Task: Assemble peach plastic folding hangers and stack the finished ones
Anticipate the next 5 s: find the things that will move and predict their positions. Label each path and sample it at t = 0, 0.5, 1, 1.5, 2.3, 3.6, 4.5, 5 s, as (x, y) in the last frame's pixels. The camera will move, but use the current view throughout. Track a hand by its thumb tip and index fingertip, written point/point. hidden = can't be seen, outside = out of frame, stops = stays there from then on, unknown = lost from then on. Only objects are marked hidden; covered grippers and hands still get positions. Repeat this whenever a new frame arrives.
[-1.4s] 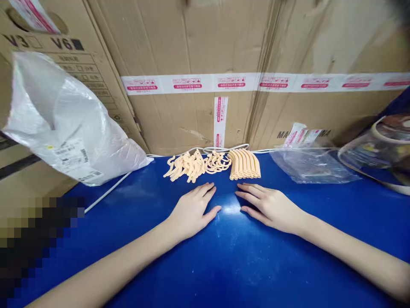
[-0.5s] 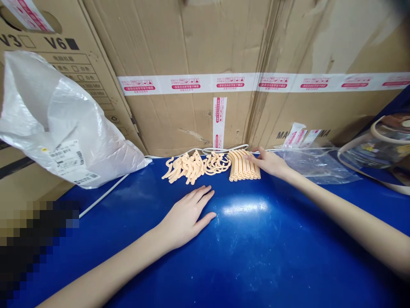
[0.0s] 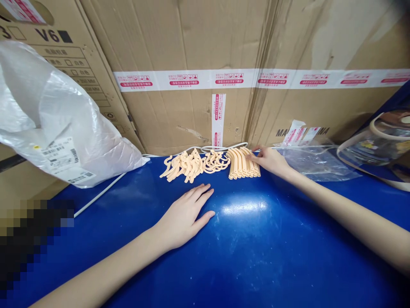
long curved peach hanger arm: (256, 162) (252, 155) (252, 165) (240, 154) (214, 199) (214, 193) stops
left hand: (215, 212)/(214, 191) (214, 212)/(214, 192) (215, 212)/(215, 191) (215, 212)/(214, 191) (209, 201)/(210, 199) (202, 196)/(202, 197) stops
right hand: (248, 156)/(252, 153) (252, 149)/(252, 144) (253, 151)/(255, 152) (250, 159)/(255, 161) (228, 193)/(226, 194) (255, 160)/(250, 160) (256, 159)/(250, 158) (252, 163)/(251, 163)

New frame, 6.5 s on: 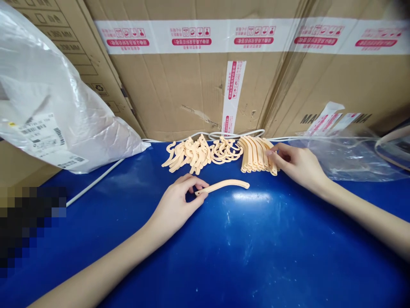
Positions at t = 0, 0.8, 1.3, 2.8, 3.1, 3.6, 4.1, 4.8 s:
long curved peach hanger arm: (222, 183) (225, 188) (225, 188) (223, 191) (232, 198) (229, 197) (228, 194) (226, 197)
long curved peach hanger arm: (272, 157) (281, 149) (248, 161) (231, 208) (235, 183) (230, 191) (228, 189) (226, 192)
left hand: (205, 191)/(209, 190) (205, 192)/(209, 184) (215, 198)/(215, 184) (206, 195)/(203, 195) (207, 197)/(207, 195) (210, 201)/(208, 185) (206, 196)/(208, 190) (204, 199)/(202, 197)
right hand: (270, 154)/(272, 160) (281, 150)/(280, 148) (254, 173)/(245, 156) (238, 213)/(236, 212) (237, 188)/(238, 186) (232, 204)/(226, 189) (237, 197)/(230, 189) (235, 202)/(228, 189)

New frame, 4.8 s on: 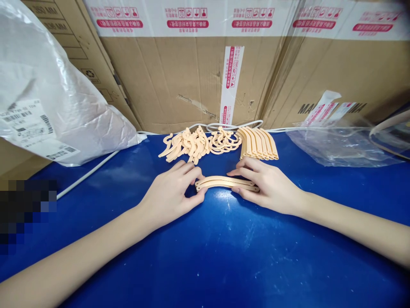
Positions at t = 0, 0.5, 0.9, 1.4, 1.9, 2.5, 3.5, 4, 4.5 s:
long curved peach hanger arm: (226, 185) (223, 186) (228, 198) (230, 198) (232, 198) (234, 199) (234, 200) (233, 202) (235, 206)
long curved peach hanger arm: (226, 180) (223, 180) (227, 192) (228, 192) (229, 192) (230, 193) (230, 193) (230, 195) (231, 199)
peach C-shaped hanger hook: hidden hidden hidden hidden hidden hidden (227, 129) (215, 162) (207, 174)
left hand: (204, 187)/(201, 186) (202, 188)/(205, 185) (208, 202)/(206, 196) (207, 203)/(198, 202) (207, 203)/(197, 202) (219, 214)/(199, 202) (211, 206)/(201, 199) (208, 209)/(198, 204) (210, 217)/(197, 207)
right hand: (235, 189)/(228, 177) (235, 188)/(227, 180) (241, 201)/(238, 195) (242, 202)/(233, 194) (235, 178)/(233, 169) (216, 147)/(219, 147) (231, 131)/(229, 134) (223, 172)/(227, 175) (207, 186)/(213, 184)

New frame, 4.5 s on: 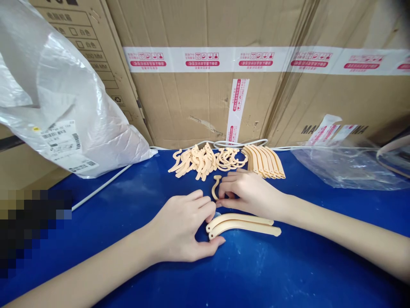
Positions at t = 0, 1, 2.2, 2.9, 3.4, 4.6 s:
peach C-shaped hanger hook: (215, 191) (212, 200) (215, 203) stops
short notched peach hanger piece: hidden hidden (181, 160) (177, 162) (191, 141) (251, 189)
left hand: (219, 237)/(206, 226) (206, 191)/(191, 206) (184, 167)/(175, 173) (183, 170)/(171, 176) (195, 158)/(188, 168) (222, 191)/(205, 203)
right hand: (216, 204)/(222, 202) (215, 206)/(220, 206) (265, 202)/(270, 207) (262, 201)/(267, 205) (266, 197)/(260, 191) (281, 195)/(276, 193)

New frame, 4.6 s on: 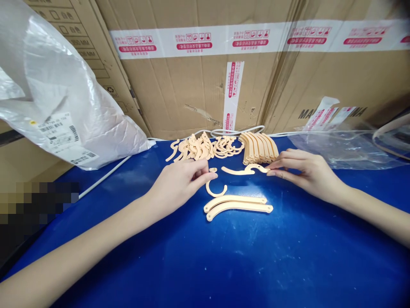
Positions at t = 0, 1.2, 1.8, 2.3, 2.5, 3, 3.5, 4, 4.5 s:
long curved peach hanger arm: (238, 206) (245, 219) (246, 219) (244, 219) (244, 220) (246, 225) (246, 229) stops
long curved peach hanger arm: (235, 198) (242, 211) (242, 211) (241, 211) (241, 211) (241, 216) (241, 220) stops
short notched peach hanger piece: (245, 171) (242, 182) (243, 186) stops
left hand: (216, 173)/(201, 184) (223, 222)/(229, 209) (224, 218)/(231, 207) (222, 218)/(230, 208) (228, 223)/(231, 211) (232, 222)/(223, 219) (235, 228)/(223, 220) (206, 181)/(200, 185) (175, 161)/(166, 165)
right hand: (272, 174)/(268, 174) (265, 185)/(262, 183) (268, 188)/(264, 188) (264, 188)/(267, 188) (264, 188)/(268, 188) (263, 187)/(268, 187) (263, 187)/(266, 187) (264, 186)/(261, 184) (264, 186)/(262, 182)

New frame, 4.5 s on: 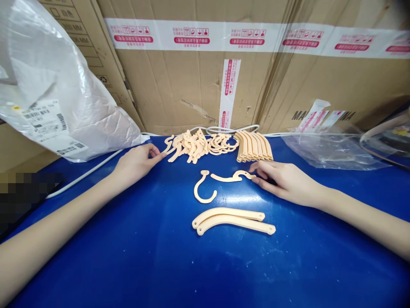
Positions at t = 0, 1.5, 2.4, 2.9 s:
short notched peach hanger piece: (168, 145) (223, 180) (228, 178) (229, 176)
left hand: (167, 154)/(158, 158) (205, 179)/(188, 197) (204, 180)/(198, 189) (213, 203)/(219, 180)
right hand: (254, 180)/(252, 177) (257, 181)/(252, 166) (257, 180)/(255, 177) (255, 180)/(253, 178)

